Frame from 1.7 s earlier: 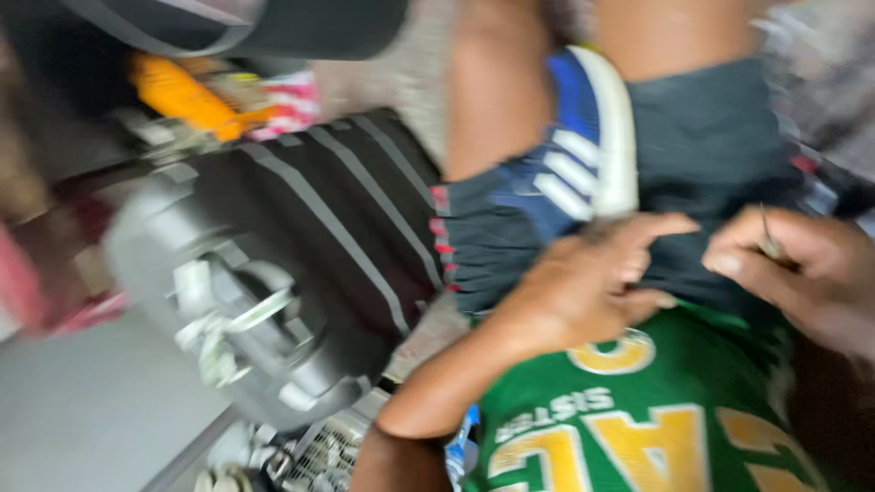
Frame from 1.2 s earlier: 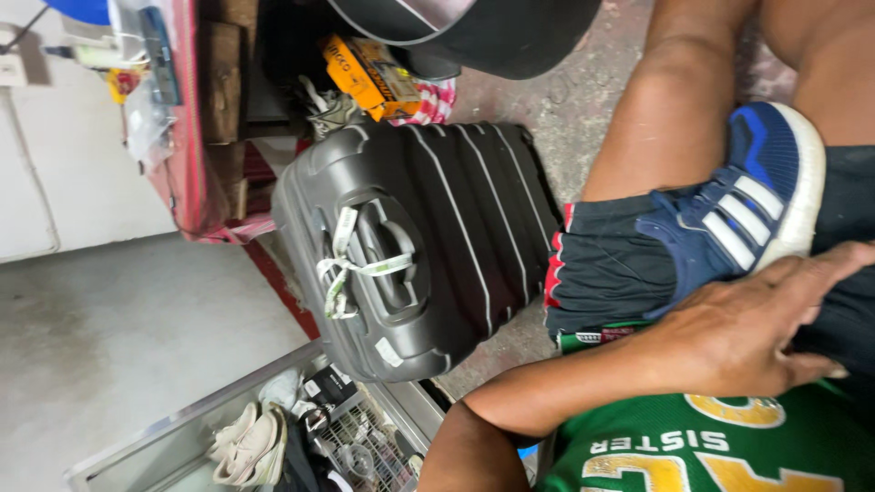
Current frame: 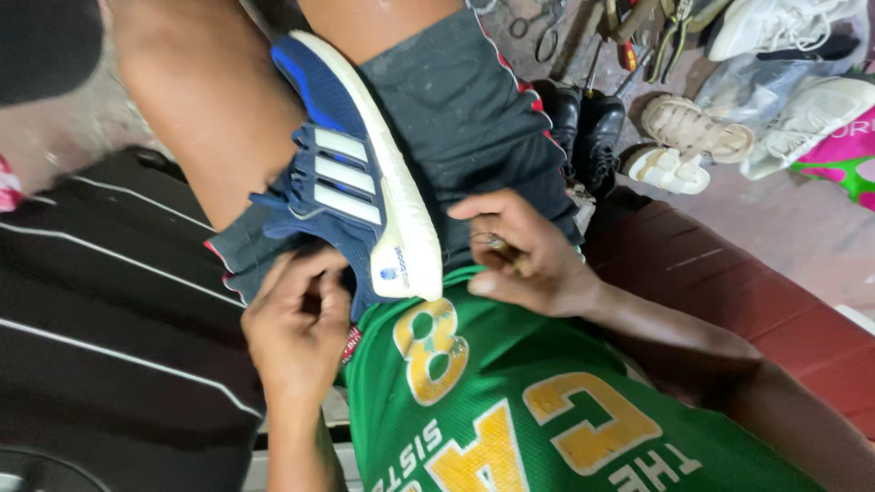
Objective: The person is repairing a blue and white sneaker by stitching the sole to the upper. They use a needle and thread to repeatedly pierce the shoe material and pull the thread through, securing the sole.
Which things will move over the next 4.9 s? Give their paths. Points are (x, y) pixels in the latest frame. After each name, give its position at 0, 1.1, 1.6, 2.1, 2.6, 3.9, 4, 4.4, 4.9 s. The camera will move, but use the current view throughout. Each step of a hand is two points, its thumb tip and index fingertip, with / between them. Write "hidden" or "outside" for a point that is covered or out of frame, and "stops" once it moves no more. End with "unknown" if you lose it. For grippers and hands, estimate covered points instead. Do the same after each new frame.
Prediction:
blue and white sneaker: (349, 178) (360, 162) (362, 167) (357, 172) (363, 170) (378, 190) (379, 195) (369, 168) (363, 181)
wooden-handled stitching awl: (498, 245) (479, 238) (476, 237) (491, 245) (493, 222) (530, 204) (542, 195) (499, 227) (488, 287)
thin dark thread: hidden hidden hidden (450, 226) hidden hidden hidden hidden (445, 273)
left hand: (334, 275)/(332, 256) (269, 279)/(241, 330) (321, 271)/(317, 246) (384, 256)/(385, 255) (365, 265)/(351, 274) (378, 293)/(339, 315) (377, 296)/(337, 321) (431, 276)/(418, 254) (381, 302)/(388, 266)
right hand: (474, 285)/(458, 214) (434, 277)/(426, 198) (437, 281)/(428, 200) (455, 294)/(451, 178) (457, 275)/(448, 190) (514, 210)/(524, 242) (526, 204)/(532, 236) (510, 189)/(497, 247) (496, 287)/(463, 274)

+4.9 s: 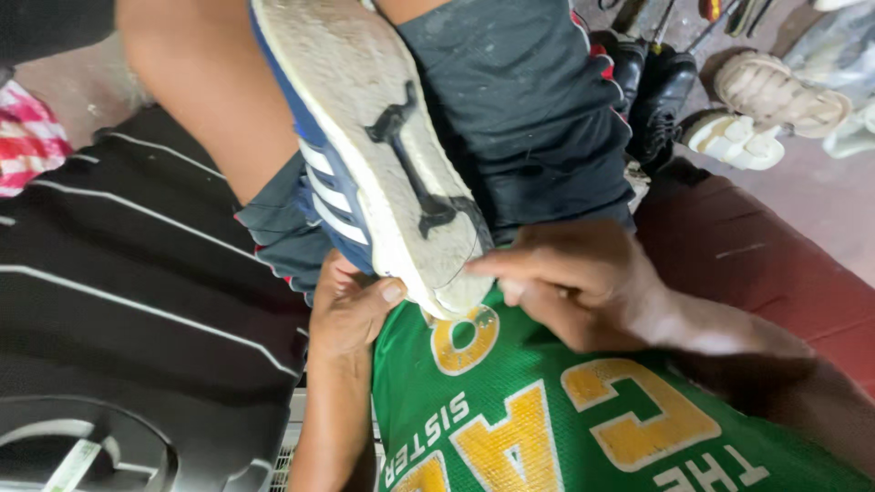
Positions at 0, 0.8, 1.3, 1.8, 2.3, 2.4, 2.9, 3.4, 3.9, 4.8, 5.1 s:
blue and white sneaker: (376, 157) (374, 154) (377, 157) (387, 166) (387, 164) (387, 164) (381, 168) (408, 144) (414, 146) (384, 154) (385, 150)
wooden-handled stitching awl: (509, 279) (499, 267) (485, 235) (507, 245) (483, 237) (481, 237) (477, 232) (518, 199) (525, 193) (492, 217) (489, 214)
left hand: (396, 287)/(404, 248) (421, 275)/(418, 249) (454, 277)/(441, 239) (463, 290)/(449, 252) (462, 277)/(449, 241) (462, 274)/(450, 239) (462, 278)/(440, 236) (291, 275)/(309, 286) (414, 260)/(391, 238) (400, 240)/(410, 246) (407, 236)/(412, 248)
right hand: (518, 278)/(481, 265) (517, 269)/(471, 247) (513, 235)/(485, 224) (523, 246)/(503, 239) (504, 242)/(491, 233) (497, 241)/(487, 232) (475, 236)/(488, 232) (515, 209)/(513, 203) (521, 203)/(516, 196) (494, 223)/(491, 220) (490, 221)/(484, 216)

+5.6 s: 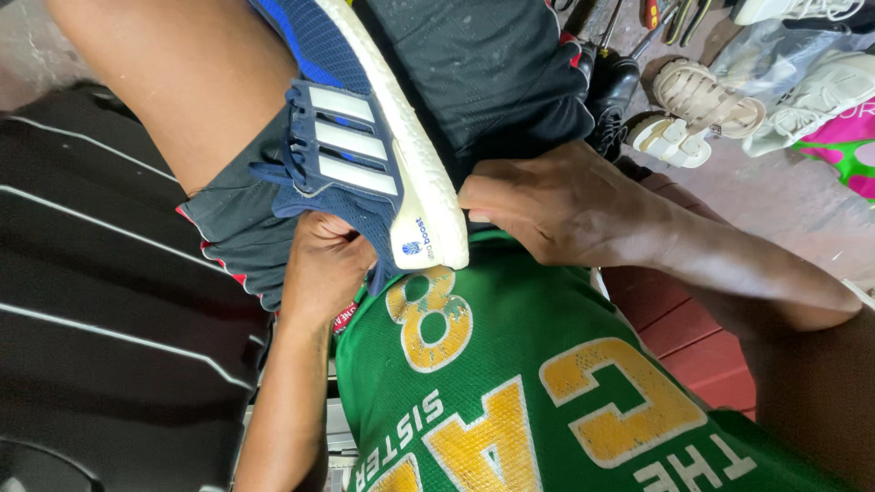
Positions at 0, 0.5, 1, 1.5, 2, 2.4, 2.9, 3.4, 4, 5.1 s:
blue and white sneaker: (362, 137) (370, 145) (356, 142) (355, 143) (375, 150) (384, 140) (376, 130) (370, 125) (358, 129) (353, 136)
wooden-handled stitching awl: (472, 209) hidden hidden hidden hidden (486, 204) (514, 202) (549, 199) (485, 226) (695, 50)
thin dark thread: hidden hidden hidden hidden hidden hidden hidden (501, 221) (435, 238) hidden
left hand: (390, 224)/(401, 221) (397, 229)/(405, 225) (398, 223)/(408, 211) (401, 225)/(411, 213) (395, 235)/(410, 224) (401, 233)/(410, 230) (386, 225)/(388, 213) (464, 260)/(447, 232) (402, 224)/(388, 193) (496, 283)/(449, 132)
right hand: (478, 217)/(469, 203) (485, 222)/(487, 218) (482, 217)/(477, 215) (489, 215)/(472, 210) (475, 247)/(483, 214) (476, 226)/(526, 207) (551, 165)/(611, 160) (521, 214)/(599, 199) (458, 240)/(453, 206) (676, 30)/(705, 29)

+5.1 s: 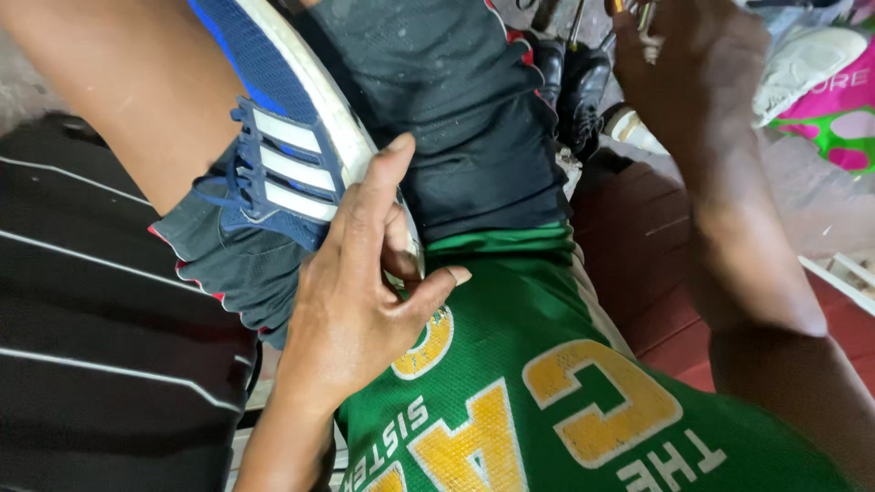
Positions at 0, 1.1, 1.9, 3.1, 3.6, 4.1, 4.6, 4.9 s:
blue and white sneaker: (301, 144) (329, 138) (349, 146) (324, 143) (310, 154) (315, 159) (319, 145) (322, 152)
wooden-handled stitching awl: (645, 34) (468, 211) (480, 202) (460, 211) (454, 217) (514, 181) (505, 197) (535, 185)
thin dark thread: hidden (491, 187) (493, 178) (444, 206) (438, 199) (432, 192) (453, 195) (566, 128)
left hand: (461, 278)/(394, 133) (349, 245)/(339, 246) (373, 254)/(373, 231) (181, 279)/(178, 280) (352, 243)/(359, 232) (340, 245)/(341, 258) (343, 236)/(311, 274) (356, 240)/(355, 223)
right hand: (625, 16)/(653, 13) (426, 257)/(417, 178) (445, 249)/(438, 152) (416, 260)/(403, 161) (415, 265)/(393, 167) (476, 231)/(454, 114) (471, 216)/(481, 218) (562, 144)/(537, 161)

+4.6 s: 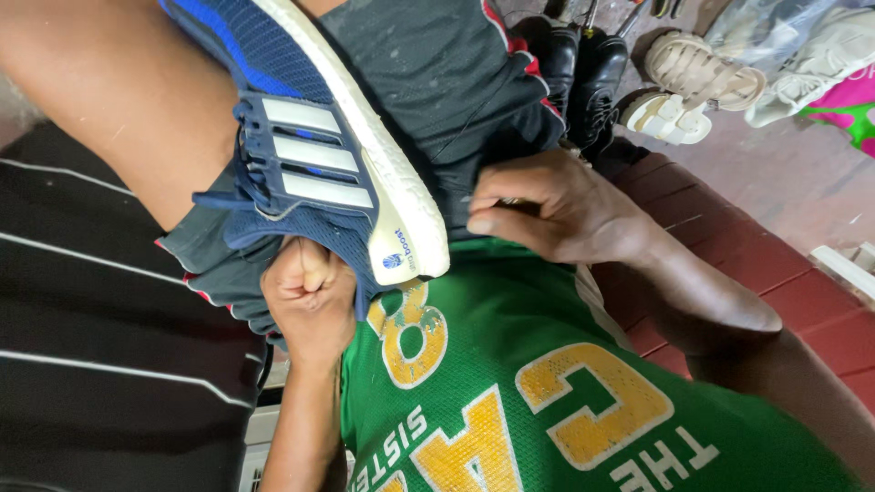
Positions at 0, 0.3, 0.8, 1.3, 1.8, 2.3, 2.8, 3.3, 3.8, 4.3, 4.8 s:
blue and white sneaker: (321, 153) (325, 160) (329, 165) (318, 161) (306, 175) (313, 177) (308, 180) (333, 176) (339, 173) (347, 174) (355, 161)
wooden-handled stitching awl: (511, 204) (543, 196) (493, 148) (471, 212) (438, 288) (427, 288) (440, 243) (485, 230) (443, 229) (426, 230) (479, 203)
thin dark thread: (458, 202) (574, 135) (508, 185) (455, 225) (411, 258) (404, 291) hidden hidden hidden hidden hidden
left hand: (348, 244)/(317, 283) (361, 248)/(359, 231) (360, 263)/(336, 289) (384, 250)/(375, 223) (336, 297)/(332, 240) (354, 291)/(349, 242) (406, 291)/(392, 257) (416, 296)/(408, 264) (425, 276)/(412, 250) (431, 279)/(416, 244) (344, 277)/(342, 270)
right hand: (477, 224)/(486, 225) (570, 155)/(544, 172) (461, 175)/(478, 202) (469, 172)/(456, 204) (457, 288)/(424, 278) (451, 285)/(401, 280) (462, 237)/(433, 230) (477, 242)/(456, 231) (460, 222)/(453, 230) (426, 232)/(431, 228) (465, 215)/(459, 210)

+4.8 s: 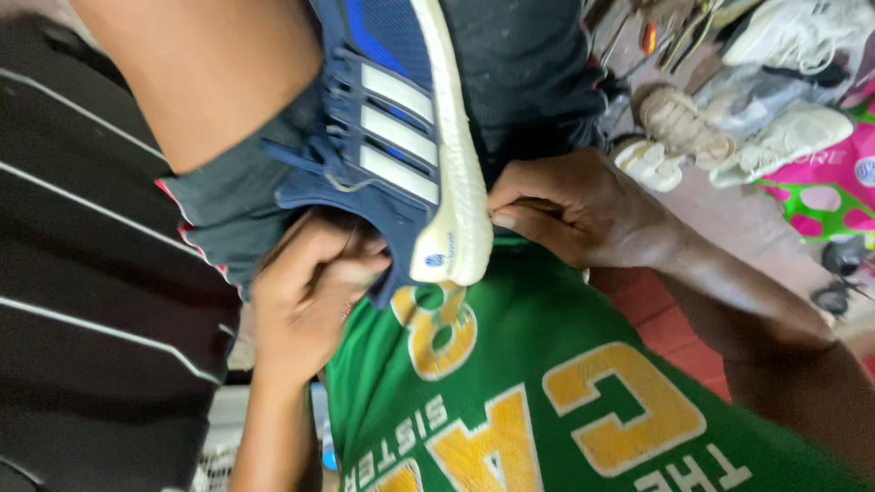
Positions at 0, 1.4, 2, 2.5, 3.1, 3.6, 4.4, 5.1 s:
blue and white sneaker: (399, 137) (402, 133) (391, 128) (374, 132) (381, 133) (396, 126) (395, 114) (414, 124)
wooden-handled stitching awl: (520, 206) (528, 189) (505, 210) (476, 217) hidden hidden hidden hidden
left hand: (368, 258)/(364, 250) (373, 271)/(367, 268) (379, 225)/(371, 250) (392, 228)/(400, 217) (391, 229)/(405, 216) (395, 224)/(402, 231) (385, 216)/(398, 217) (402, 216)/(397, 231)
right hand: (503, 216)/(497, 210) (509, 203)/(497, 199) (503, 212)/(493, 209) (479, 224)/(479, 218) (480, 232)/(489, 216) (474, 228)/(529, 211) (493, 224)/(513, 196) (489, 219)/(502, 207)

